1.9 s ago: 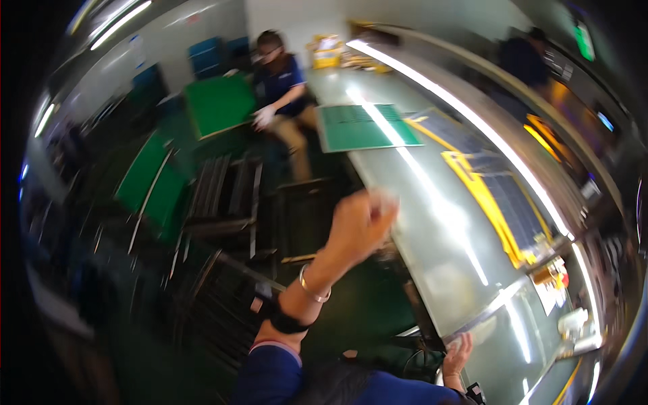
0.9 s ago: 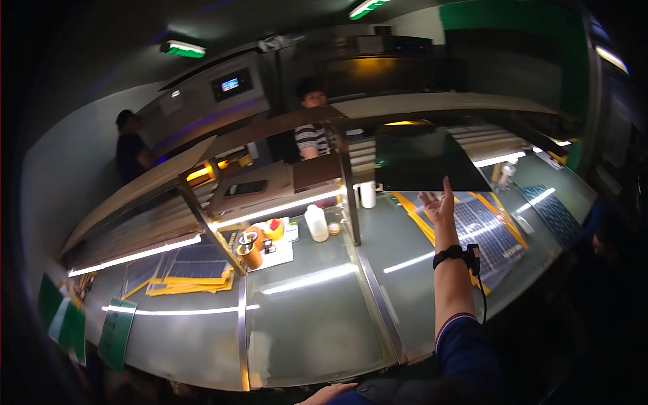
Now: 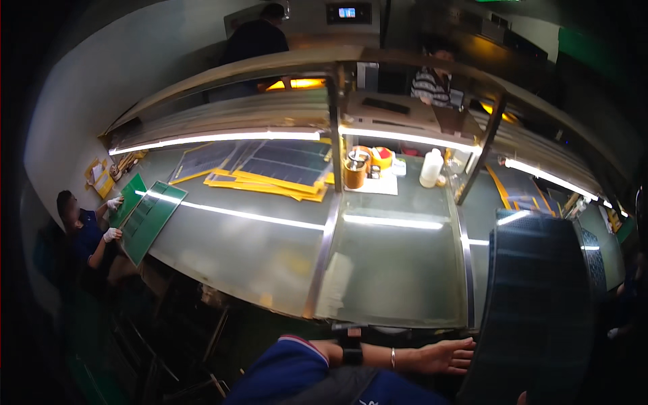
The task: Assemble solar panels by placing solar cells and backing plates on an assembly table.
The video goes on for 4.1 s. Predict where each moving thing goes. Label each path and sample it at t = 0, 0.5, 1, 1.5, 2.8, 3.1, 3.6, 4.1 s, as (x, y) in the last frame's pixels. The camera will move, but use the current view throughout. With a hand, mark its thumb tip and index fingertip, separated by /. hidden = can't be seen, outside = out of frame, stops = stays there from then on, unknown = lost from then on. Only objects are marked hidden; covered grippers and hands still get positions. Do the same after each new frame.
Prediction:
blue backing plate: (537, 304) (394, 306) (281, 285) (249, 251) (254, 239) (250, 257) stops
transparent film with black cell pattern: (537, 304) (403, 303) (285, 285) (251, 251) (255, 239) (250, 257) stops
left hand: (465, 338)/(473, 346) (371, 328)/(372, 322) (235, 308)/(239, 301) (202, 268)/(205, 265) (207, 255)/(207, 249) (290, 322)/(279, 296) (344, 310)/(347, 293) (415, 289)/(412, 274)
right hand: (521, 394)/(516, 385) (402, 390)/(409, 377) (433, 383)/(432, 381) (415, 397)/(421, 394) outside outside/(407, 400) (423, 395)/(425, 390) outside

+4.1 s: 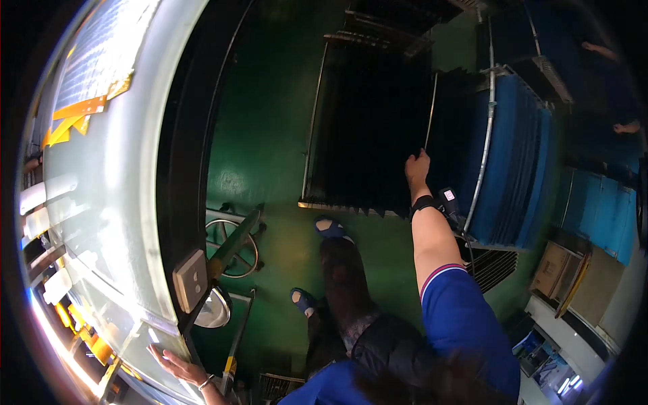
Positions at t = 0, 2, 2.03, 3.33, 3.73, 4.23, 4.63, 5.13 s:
blue backing plate: hidden (149, 350) (149, 344) (155, 352) (155, 363) (159, 360) outside (149, 341)
left hand: (163, 353)/(150, 346) outside outside/(249, 404) outside outside outside/(225, 402) outside (173, 376)/(178, 375)
right hand: (411, 155)/(420, 148) (177, 369)/(175, 368) (180, 362)/(178, 360) (197, 366)/(206, 368) (191, 374)/(199, 375) (202, 383)/(213, 385) outside (187, 339)/(161, 316)

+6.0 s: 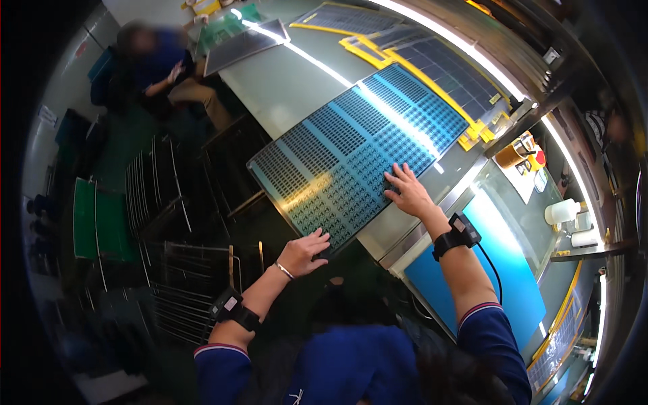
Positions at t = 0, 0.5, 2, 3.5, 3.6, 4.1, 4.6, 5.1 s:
transparent film with black cell pattern: (356, 152) (356, 155) (420, 262) (486, 287) (486, 287) (489, 294) (481, 298) (482, 298)
left hand: (323, 260)/(326, 244) (323, 263)/(327, 255) (301, 246)/(305, 240) (396, 260)/(418, 262) (396, 260)/(418, 262) (397, 260)/(419, 258) (388, 258)/(409, 255) (386, 259)/(407, 253)
right hand: (387, 194)/(386, 174) (387, 212)/(386, 181) (390, 328)/(414, 320) (497, 384)/(500, 383) (497, 385)/(500, 383) (501, 385)/(507, 377) (534, 322)/(540, 317) (536, 318)/(542, 312)

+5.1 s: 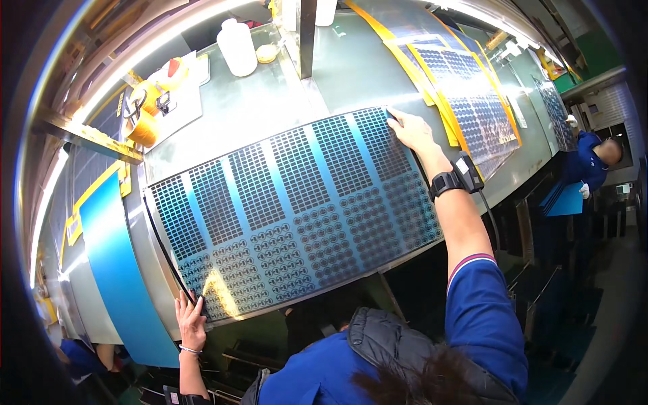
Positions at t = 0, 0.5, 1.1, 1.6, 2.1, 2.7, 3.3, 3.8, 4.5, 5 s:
blue backing plate: (119, 268) (119, 268) (119, 268) (119, 268) (119, 268) (119, 268) (119, 268) (119, 268) (124, 280) (94, 335)
transparent film with black cell pattern: (296, 215) (285, 217) (298, 215) (308, 214) (302, 211) (293, 219) (281, 259) hidden hidden hidden
blue backing plate: (296, 215) (296, 215) (296, 215) (296, 215) (296, 215) (296, 215) (295, 232) (288, 181) (334, 166) (334, 166)
left hand: (203, 320)/(202, 298) (202, 321)/(195, 298) (183, 200)/(171, 190) (169, 202)/(158, 192) (176, 206)/(160, 193) (214, 296)/(189, 280) (216, 339)/(216, 332) (220, 290)/(203, 282) (191, 353)/(181, 344) unknown
right hand: (391, 121)/(391, 106) (385, 123)/(389, 109) (392, 137)/(401, 115) (433, 238)/(439, 200) (363, 219)/(356, 185) (425, 209)/(434, 186) (358, 294)/(344, 286) (296, 111)/(296, 82) (277, 279)/(277, 259) (202, 336)/(200, 314)

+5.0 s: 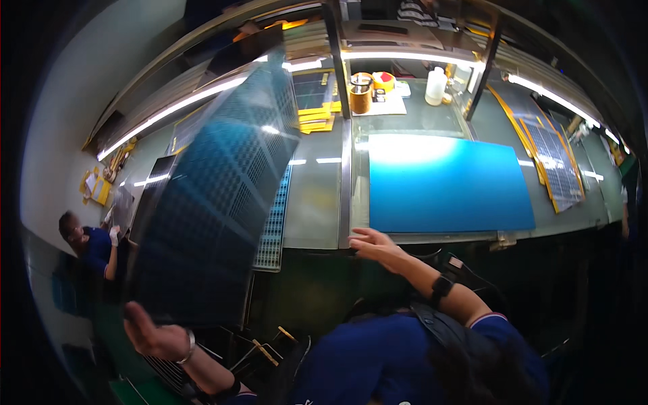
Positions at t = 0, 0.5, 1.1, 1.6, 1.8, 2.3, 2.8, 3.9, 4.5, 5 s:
blue backing plate: (208, 197) (340, 222) (379, 238) (582, 279) (594, 298) (559, 307) (540, 306) (535, 302) (535, 308) (535, 308)
transparent film with black cell pattern: (208, 197) (340, 222) (353, 208) (392, 197) (385, 178) (373, 170) (365, 178) (427, 161) (434, 149) (414, 146)
left hand: (140, 306)/(137, 295) (262, 250)/(249, 246) (340, 224)/(343, 225) (329, 199)/(330, 204) (336, 194)/(336, 197) (328, 179)/(327, 179) (329, 182)/(328, 181) (377, 217)/(386, 209) (395, 209)/(380, 196) (362, 204)/(343, 201)
right hand: (358, 241)/(355, 232) (368, 253)/(364, 245) (401, 228)/(402, 215) (574, 328)/(583, 321) (569, 336)/(577, 335) (533, 326)/(540, 326) (521, 321)/(528, 320) (515, 321)/(519, 334) (520, 320)/(523, 319) (520, 317)/(522, 317)

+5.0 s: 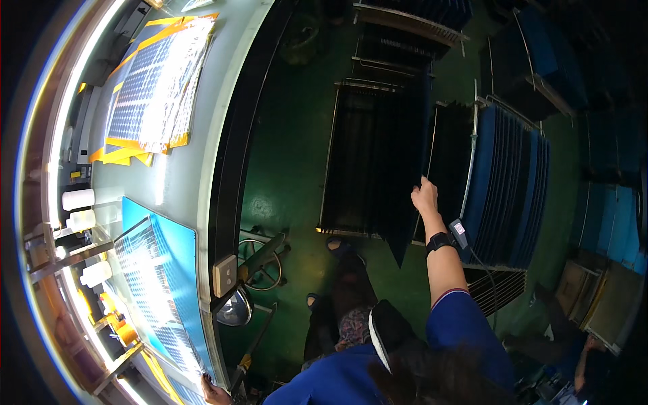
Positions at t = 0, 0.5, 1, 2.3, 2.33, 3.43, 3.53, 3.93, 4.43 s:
transparent film with black cell pattern: (154, 294) (148, 309) (211, 334) (191, 312) (213, 243) (183, 321) (181, 318) (182, 317) (188, 320)
left hand: (212, 381)/(211, 391) (209, 400)/(201, 401) (271, 400)/(257, 404) (231, 389)/(211, 381) unknown
right hand: (411, 185)/(414, 174) (385, 160)/(403, 146) (253, 273)/(260, 262) (225, 170)/(225, 151) (226, 170)/(225, 151) (143, 196)/(139, 185) (142, 197)/(139, 186) (145, 193)/(144, 179) unknown

